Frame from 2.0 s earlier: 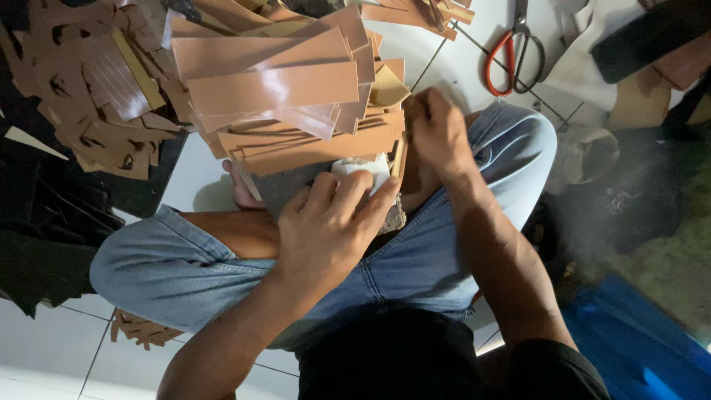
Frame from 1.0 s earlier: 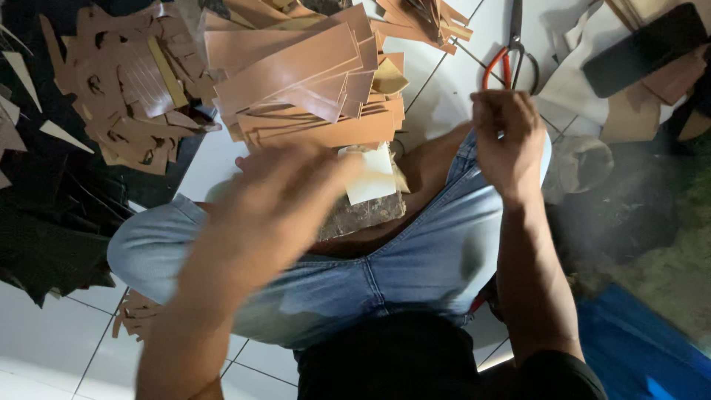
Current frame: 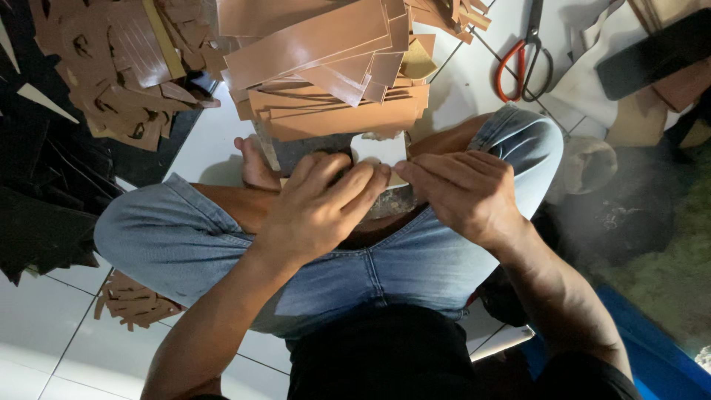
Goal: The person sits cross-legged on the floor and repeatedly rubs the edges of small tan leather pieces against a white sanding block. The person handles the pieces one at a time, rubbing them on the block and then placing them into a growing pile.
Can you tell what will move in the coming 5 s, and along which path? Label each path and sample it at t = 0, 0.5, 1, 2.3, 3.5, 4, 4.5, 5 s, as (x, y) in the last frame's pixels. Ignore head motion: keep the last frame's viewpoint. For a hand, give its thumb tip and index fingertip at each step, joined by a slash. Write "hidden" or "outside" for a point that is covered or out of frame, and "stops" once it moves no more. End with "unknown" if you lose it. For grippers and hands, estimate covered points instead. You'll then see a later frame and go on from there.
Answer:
tan leather strip: (347, 179) (375, 172) (390, 179) (442, 141) hidden hidden hidden hidden
tan leather strip: (306, 42) (306, 42) (306, 42) (306, 42) (351, 185) (355, 183) (392, 169) (403, 162)
left hand: (373, 191)/(383, 169) (386, 190)/(390, 162) (377, 199)/(391, 173) (407, 192)/(415, 158) (379, 198)/(385, 168) (372, 203)/(384, 175) (378, 195)/(396, 166) (381, 197)/(396, 171)
right hand: (422, 182)/(403, 165) (423, 149)/(420, 140) (413, 139)/(412, 147) (505, 106)/(500, 106) (414, 178)/(407, 159) (428, 181)/(411, 163) (415, 139)/(414, 148) (417, 140)/(415, 146)

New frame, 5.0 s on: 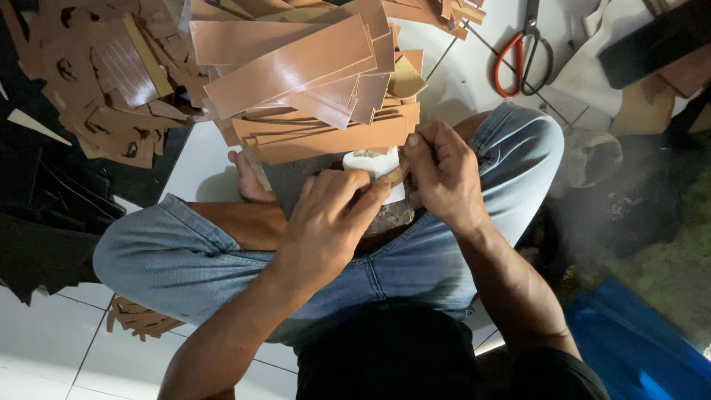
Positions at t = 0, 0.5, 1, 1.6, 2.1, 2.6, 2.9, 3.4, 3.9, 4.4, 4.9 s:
tan leather strip: (393, 177) (406, 163) (407, 156) (478, 20) hidden hidden hidden hidden hidden hidden hidden
tan leather strip: (288, 67) (288, 67) (288, 67) (294, 71) (289, 182) (344, 195) (341, 199) (370, 185) (387, 183) (406, 168) (411, 156)
left hand: (374, 209)/(388, 181) (375, 205)/(396, 170) (386, 204)/(396, 176) (341, 117)/(324, 79) (332, 175)/(333, 158) (362, 203)/(373, 175) (366, 213)/(378, 185) (382, 209)/(390, 178) (371, 212)/(382, 185) (372, 210)/(390, 178) (389, 206)/(399, 177)
right hand: (413, 141)/(411, 146) (420, 121)/(420, 128) (422, 101)/(423, 109) (523, 33)/(523, 32) (479, 104)/(483, 93) (403, 187)/(398, 166) (413, 191)/(398, 176) (414, 162)/(412, 154) (410, 142)/(409, 151) (422, 123)/(424, 131) (426, 99)/(429, 111)

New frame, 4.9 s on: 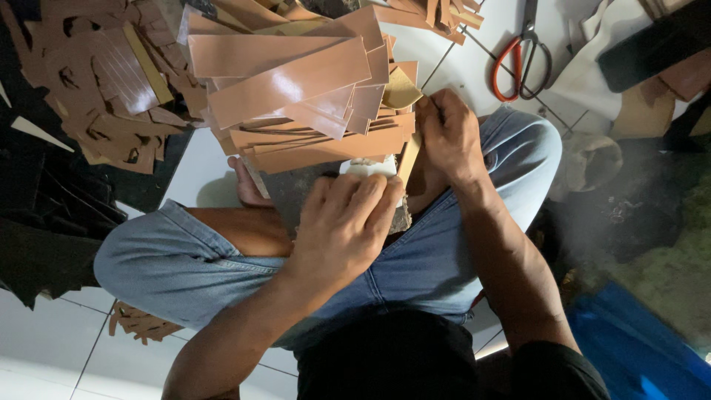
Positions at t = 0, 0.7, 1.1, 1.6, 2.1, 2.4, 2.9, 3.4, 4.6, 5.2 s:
tan leather strip: (289, 82) (404, 201) (333, 207) (330, 201) (364, 190) (381, 187) (391, 181) (402, 167) hidden hidden
tan leather strip: hidden (281, 82) (281, 82) (281, 82) (281, 82) (281, 82) (281, 82) (281, 82) (279, 67) (340, 193)
left hand: (387, 207)/(396, 178) (400, 206)/(412, 186) (368, 213)/(378, 175) (359, 206)/(376, 176) (377, 212)/(387, 176) (370, 209)/(382, 184) (369, 216)/(388, 181) (368, 213)/(391, 176) (306, 81)/(304, 66) (353, 201)/(367, 168)
right hand: (424, 99)/(427, 111) (386, 279)/(405, 270) (406, 184)/(401, 162) (407, 188)/(397, 172) (417, 163)/(414, 157) (406, 152)/(406, 159) (412, 144)/(409, 150) (421, 123)/(420, 125) (473, 89)/(479, 78) (404, 177)/(394, 157)

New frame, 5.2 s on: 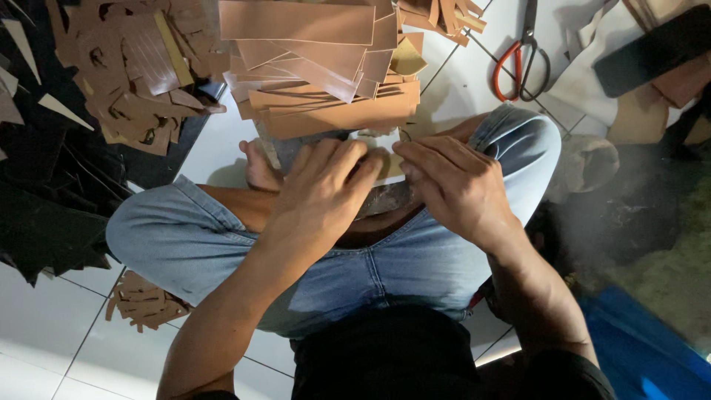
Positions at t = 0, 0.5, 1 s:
tan leather strip: (350, 172) (346, 178) (373, 175)
left hand: (361, 185)/(376, 154) (362, 197)/(382, 169) (376, 190)/(388, 165)
right hand: (409, 165)/(401, 143) (422, 180)/(401, 160) (416, 153)/(416, 148)

